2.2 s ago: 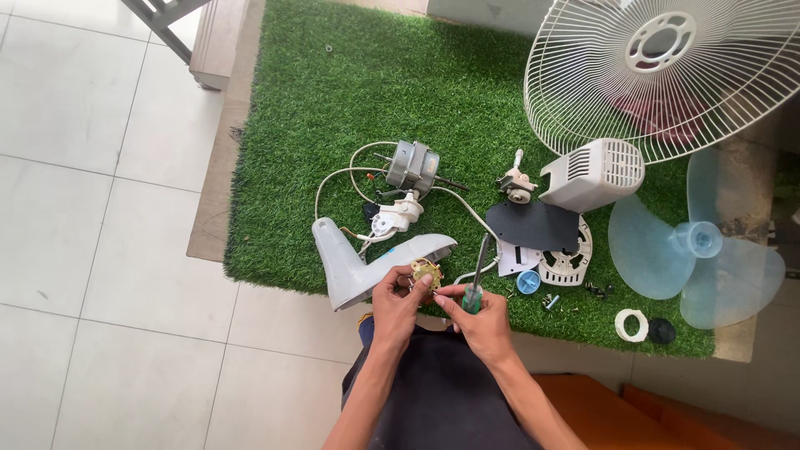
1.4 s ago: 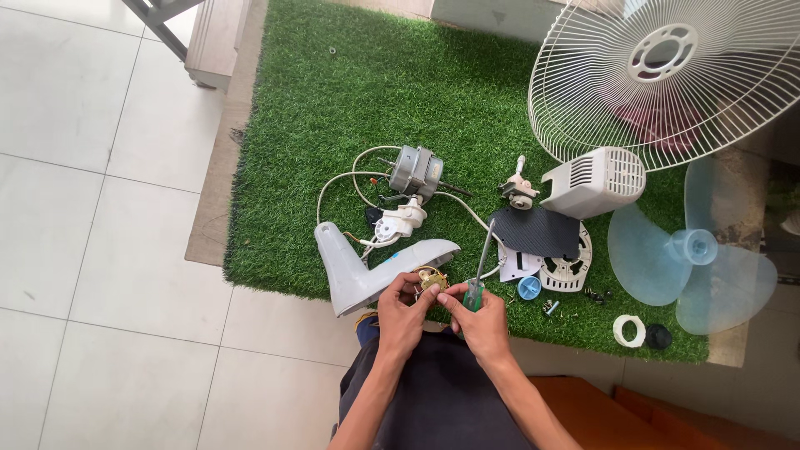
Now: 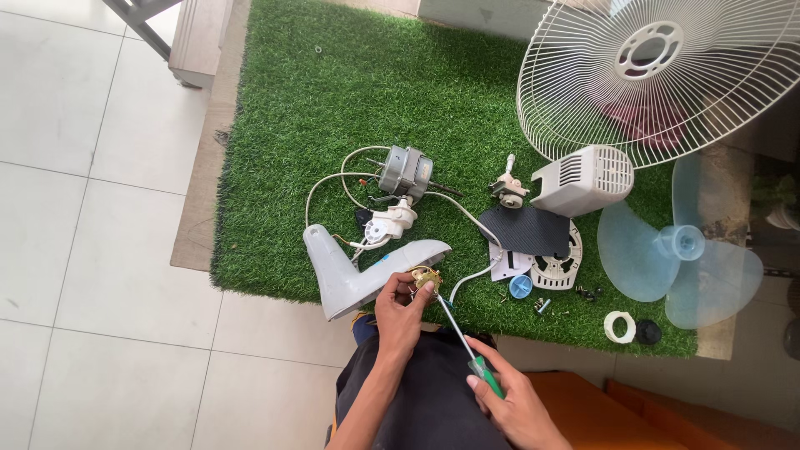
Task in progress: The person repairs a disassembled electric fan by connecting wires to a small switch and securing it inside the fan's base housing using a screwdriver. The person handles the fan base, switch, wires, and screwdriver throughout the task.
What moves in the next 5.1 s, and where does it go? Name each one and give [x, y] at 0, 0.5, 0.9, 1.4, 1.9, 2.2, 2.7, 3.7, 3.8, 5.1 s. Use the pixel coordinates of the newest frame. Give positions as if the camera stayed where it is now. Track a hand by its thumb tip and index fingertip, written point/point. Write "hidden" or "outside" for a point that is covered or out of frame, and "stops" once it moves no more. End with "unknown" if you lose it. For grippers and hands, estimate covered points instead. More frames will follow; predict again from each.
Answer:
green-handled screwdriver: [475, 360] [475, 359] [473, 358] [473, 357] [472, 357] [474, 356] [474, 352] [486, 351] [484, 348] [490, 342]
right hand: [468, 381]/[466, 342] [466, 380]/[465, 341] [466, 379]/[464, 337] [467, 378]/[464, 336] [466, 380]/[464, 339] [468, 378]/[464, 343] [475, 371]/[475, 341] [492, 365]/[497, 343] [493, 364]/[501, 342] [505, 363]/[514, 345]

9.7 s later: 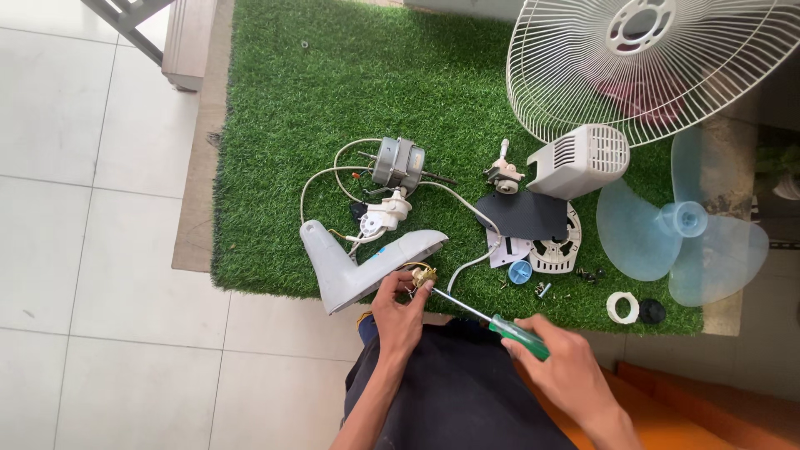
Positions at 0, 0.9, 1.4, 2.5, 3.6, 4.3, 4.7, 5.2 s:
green-handled screwdriver: [494, 323] [491, 331] [485, 339] [478, 353] [453, 272] [449, 262] stops
left hand: [430, 282]/[417, 277] [429, 284]/[414, 277] [428, 290]/[414, 283] [430, 295]/[414, 289] [427, 293]/[423, 280] [411, 298]/[411, 297] [405, 298]/[406, 289] [418, 304]/[409, 292]
right hand: [510, 343]/[518, 331] [499, 353]/[504, 344] [489, 358]/[488, 341] [479, 368]/[474, 359] [442, 287]/[438, 271] [431, 278]/[435, 265] stops

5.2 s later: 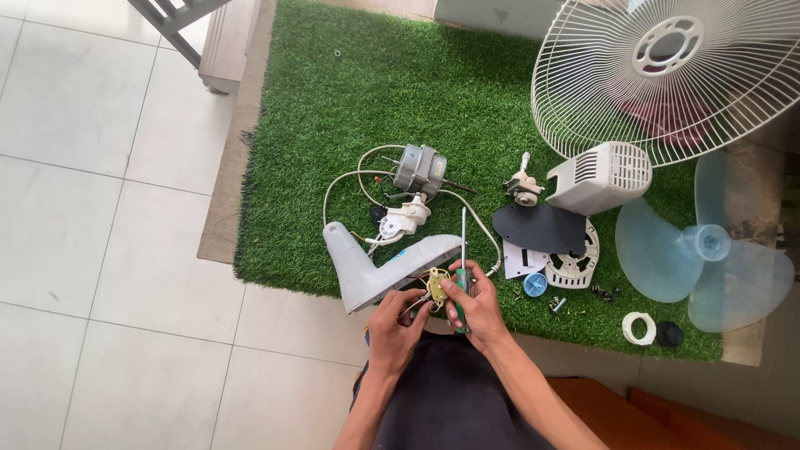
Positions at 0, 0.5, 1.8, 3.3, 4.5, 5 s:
green-handled screwdriver: [462, 271] [457, 276] [464, 272] [460, 274] [486, 352] [487, 347]
left hand: [428, 306]/[421, 293] [424, 299]/[420, 292] [428, 308]/[425, 302] [435, 300]/[431, 283] stops
right hand: [444, 281]/[449, 269] [442, 292]/[445, 279] [446, 288]/[450, 276] [441, 293]/[447, 278] [489, 368]/[475, 332] [491, 364]/[474, 325]

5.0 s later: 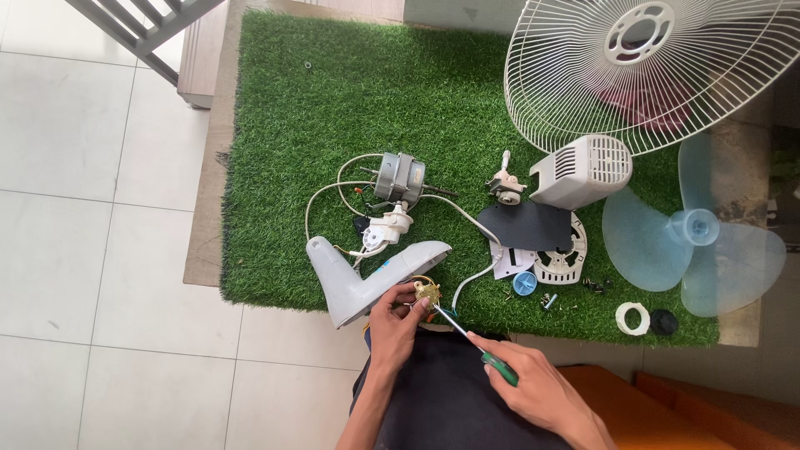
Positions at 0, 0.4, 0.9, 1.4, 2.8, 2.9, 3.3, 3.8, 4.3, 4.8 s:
green-handled screwdriver: [482, 351] [477, 347] [485, 352] [477, 353] [475, 348] [475, 347] [474, 346] [473, 344] [489, 344] [519, 349]
left hand: [425, 299]/[420, 287] [426, 303]/[420, 290] [425, 302]/[420, 290] [426, 306]/[418, 293] [422, 309]/[415, 294] [424, 309]/[416, 294] [421, 309]/[415, 294] [420, 312]/[415, 302] [422, 314]/[414, 305] [419, 303]/[414, 289]
right hand: [487, 368]/[468, 329] [484, 361]/[465, 334] [497, 347]/[466, 335] [476, 369]/[468, 335] [476, 362]/[459, 329] [475, 361]/[459, 327] [473, 359]/[458, 326] [474, 356]/[456, 325] [487, 344]/[461, 332] [511, 352]/[496, 341]

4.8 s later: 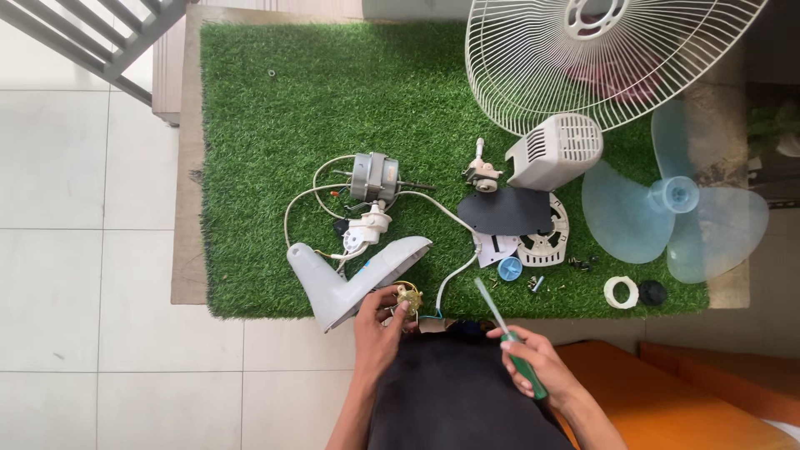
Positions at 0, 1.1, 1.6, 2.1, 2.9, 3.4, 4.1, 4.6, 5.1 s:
green-handled screwdriver: [511, 339] [548, 308] [507, 301] [420, 258] [362, 209] [304, 226] [481, 316] [548, 327] [611, 323]
small yellowish rotary switch: [409, 299] [415, 252] [419, 298] [393, 311] [263, 225] [242, 204] [246, 219] hidden hidden
gray fan base housing: [345, 288] [376, 261] [368, 299] [356, 299] [289, 219] [259, 198] stops
white power cord: [458, 220] [458, 220] [458, 220] [458, 220] [378, 293] [389, 229] [397, 243] [397, 243] [418, 242]
left hand: [406, 303]/[400, 289] [412, 258]/[403, 246] [419, 306]/[410, 294] [392, 319]/[383, 311] [259, 230]/[250, 218] [239, 197]/[234, 188] [271, 286]/[247, 275] [371, 310]/[377, 312] [365, 269]/[369, 263]
right hand: [503, 342]/[488, 333] [544, 323]/[528, 304] [503, 318]/[494, 301] [425, 273]/[423, 257] [338, 237]/[355, 224] [287, 253]/[303, 233] [476, 333]/[472, 330] [542, 342]/[538, 338] [603, 339]/[596, 334]

